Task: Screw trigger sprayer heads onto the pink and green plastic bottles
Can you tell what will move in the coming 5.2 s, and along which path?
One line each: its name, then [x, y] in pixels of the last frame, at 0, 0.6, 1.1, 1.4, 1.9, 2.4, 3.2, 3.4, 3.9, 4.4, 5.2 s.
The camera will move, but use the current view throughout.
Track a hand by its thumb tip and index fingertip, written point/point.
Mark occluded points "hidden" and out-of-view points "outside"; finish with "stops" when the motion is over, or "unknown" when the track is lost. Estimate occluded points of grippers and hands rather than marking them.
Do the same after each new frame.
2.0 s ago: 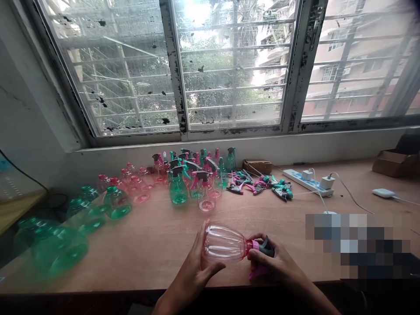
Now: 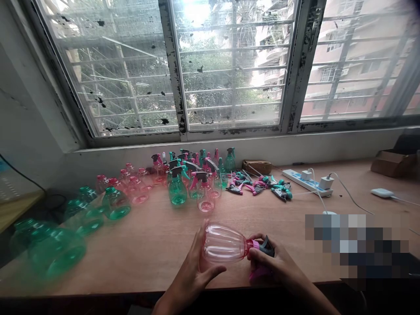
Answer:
left hand: [222, 263]/[207, 221] [220, 261]/[205, 221] [222, 263]/[205, 221] [221, 262]/[206, 221] [222, 262]/[206, 221] [230, 271]/[208, 221] [222, 263]/[207, 222] [221, 263]/[206, 222] [221, 263]/[205, 221] [223, 265]/[205, 221] [220, 260]/[208, 222]

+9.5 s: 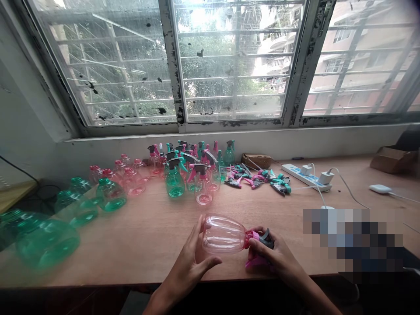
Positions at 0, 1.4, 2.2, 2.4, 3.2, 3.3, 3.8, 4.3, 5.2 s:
left hand: [218, 254]/[204, 214] [219, 257]/[205, 216] [212, 245]/[206, 216] [214, 246]/[208, 216] [209, 239]/[209, 222] [210, 242]/[209, 223] [212, 246]/[208, 224] [213, 247]/[209, 226] [211, 243]/[210, 223]

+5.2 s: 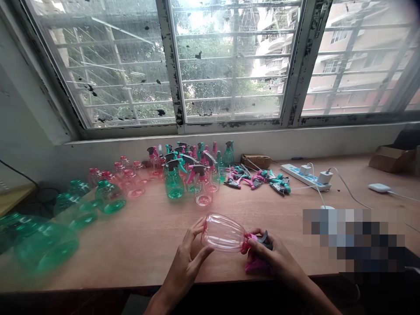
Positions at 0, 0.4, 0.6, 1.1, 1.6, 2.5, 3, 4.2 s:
clear pink plastic bottle: [224, 234] [225, 231] [225, 230] [223, 239] [222, 247] [179, 207] [182, 198] [182, 198]
pink and black trigger sprayer: [261, 246] [260, 246] [261, 244] [262, 249] [263, 254] [180, 183] [181, 176] [181, 176]
clear pink plastic bottle: [134, 185] [134, 185] [134, 185] [134, 185] [134, 185] [134, 185] [134, 185] [177, 239]
left hand: [211, 245]/[209, 225] [211, 244]/[210, 226] [211, 245]/[210, 226] [209, 255]/[200, 222] [210, 277]/[202, 224] [183, 218]/[174, 214] [167, 197]/[166, 190] [189, 235]/[178, 209]
right hand: [248, 238]/[248, 245] [249, 239]/[248, 244] [250, 235]/[248, 245] [251, 249]/[250, 249] [260, 257]/[249, 251] [246, 273]/[233, 264] [244, 266]/[237, 268] [230, 190]/[230, 184]

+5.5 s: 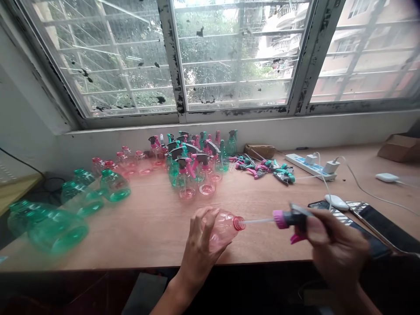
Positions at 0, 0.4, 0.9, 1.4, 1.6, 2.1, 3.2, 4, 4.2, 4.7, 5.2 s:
clear pink plastic bottle: [222, 230] [220, 226] [221, 221] [222, 222] [222, 223] [221, 225] [224, 225] [225, 222] [224, 225] stops
pink and black trigger sprayer: [293, 221] [261, 227] [257, 229] [260, 230] [261, 230] [259, 232] [262, 228] stops
left hand: [229, 236]/[220, 209] [215, 229]/[195, 200] [220, 236]/[203, 201] [221, 241]/[204, 202] [218, 240]/[203, 205] [221, 244]/[202, 203] [221, 241]/[203, 203] [219, 241]/[205, 205] [220, 242]/[206, 206] [222, 245]/[206, 204] [222, 245]/[206, 204]
right hand: [289, 220]/[286, 218] [251, 226]/[248, 221] [246, 230]/[244, 226] [245, 232]/[247, 229] [246, 231]/[247, 228] [245, 232]/[246, 229] [249, 226]/[249, 225] [250, 225]/[249, 224] stops

